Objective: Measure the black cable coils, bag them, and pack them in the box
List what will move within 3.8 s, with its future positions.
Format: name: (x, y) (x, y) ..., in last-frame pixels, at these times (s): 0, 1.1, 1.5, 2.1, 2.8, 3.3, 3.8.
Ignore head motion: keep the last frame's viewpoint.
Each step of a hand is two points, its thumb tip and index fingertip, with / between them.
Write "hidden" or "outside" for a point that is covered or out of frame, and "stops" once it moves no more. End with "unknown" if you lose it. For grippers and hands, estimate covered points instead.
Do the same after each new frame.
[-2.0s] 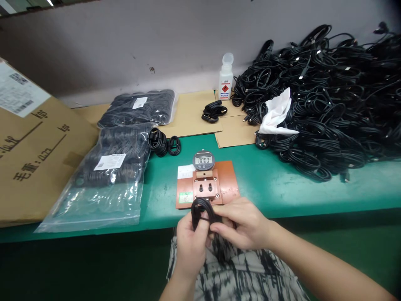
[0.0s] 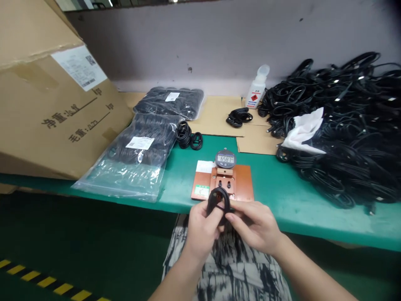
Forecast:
black cable coil: (219, 206) (218, 204) (217, 204) (217, 204) (217, 206) (220, 234) (230, 251)
left hand: (223, 201)/(223, 217) (224, 199)/(223, 216) (223, 199)/(222, 216) (221, 200)/(220, 216) (222, 203)/(221, 217) (231, 236)/(233, 230) (228, 250)/(230, 240)
right hand: (231, 217)/(223, 204) (231, 217)/(219, 201) (229, 217)/(218, 200) (229, 217)/(217, 201) (229, 219)/(219, 204) (224, 237)/(222, 219) (225, 236)/(230, 240)

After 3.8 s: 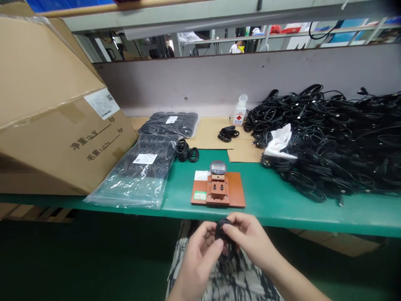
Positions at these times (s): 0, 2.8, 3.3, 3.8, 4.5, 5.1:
black cable coil: (226, 239) hidden hidden (224, 238) (217, 241) (215, 238)

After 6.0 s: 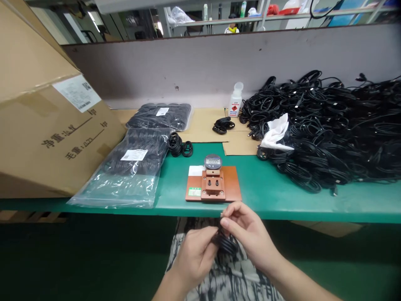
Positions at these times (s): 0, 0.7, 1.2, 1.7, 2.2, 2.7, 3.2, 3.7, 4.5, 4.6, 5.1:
black cable coil: (227, 240) (216, 217) (215, 213) (214, 208) (214, 207) (214, 206) (214, 207) (214, 207) (214, 207) (214, 207) (211, 227)
left hand: (216, 239)/(219, 249) (212, 214)/(216, 225) (214, 211)/(217, 223) (214, 202)/(216, 220) (213, 202)/(215, 220) (214, 202)/(216, 219) (214, 204)/(215, 220) (214, 202)/(216, 219) (216, 203)/(217, 219) (216, 202)/(217, 219) (209, 223)/(217, 230)
right hand: (223, 220)/(226, 218) (224, 209)/(211, 202) (223, 207)/(210, 199) (222, 203)/(208, 198) (222, 202)/(209, 198) (222, 203)/(210, 198) (222, 202)/(210, 201) (221, 203)/(211, 202) (222, 203)/(213, 206) (221, 203)/(213, 205) (226, 217)/(215, 212)

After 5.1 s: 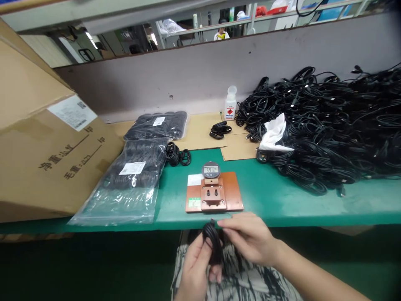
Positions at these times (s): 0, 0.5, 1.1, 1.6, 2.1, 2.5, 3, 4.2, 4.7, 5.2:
black cable coil: (213, 242) (217, 278) (221, 283) (220, 277) (205, 276) (172, 248) (194, 206) (184, 154) stops
left hand: (211, 238)/(219, 244) (203, 249)/(227, 287) (212, 248)/(237, 286) (211, 249)/(231, 279) (197, 250)/(211, 249) (160, 222)/(178, 227) (205, 198)/(193, 187) (191, 156)/(183, 149) (192, 162)/(185, 157) (191, 161)/(188, 161)
right hand: (227, 231)/(216, 227) (223, 273)/(216, 255) (223, 277)/(226, 268) (214, 270)/(226, 265) (223, 254)/(208, 228) (228, 144)/(228, 152) (232, 154)/(229, 157) (235, 150)/(230, 156) stops

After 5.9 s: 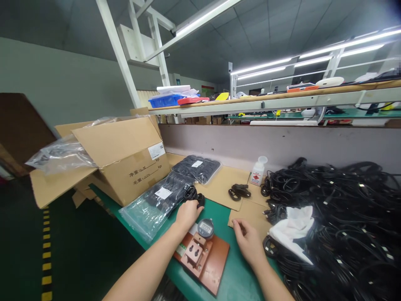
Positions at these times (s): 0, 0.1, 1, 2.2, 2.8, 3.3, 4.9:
black cable coil: (240, 191) (240, 191) (240, 191) (237, 189) (163, 252) (163, 263) hidden
left hand: (202, 209)/(198, 207) (202, 208)/(198, 207) (203, 206)/(200, 203) (239, 200)/(239, 178) (153, 255)/(175, 226) (153, 267)/(174, 232) unknown
right hand: (234, 220)/(231, 226) (234, 220)/(231, 226) (233, 220)/(230, 227) (233, 218)/(230, 226) (230, 225)/(232, 228) (213, 236)/(213, 235) unknown

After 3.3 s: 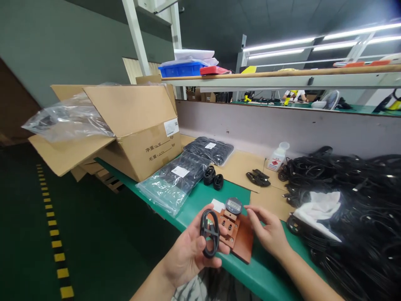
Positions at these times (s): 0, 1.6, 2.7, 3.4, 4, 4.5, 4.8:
black cable coil: (210, 233) hidden hidden hidden (213, 259) (213, 265) (214, 245)

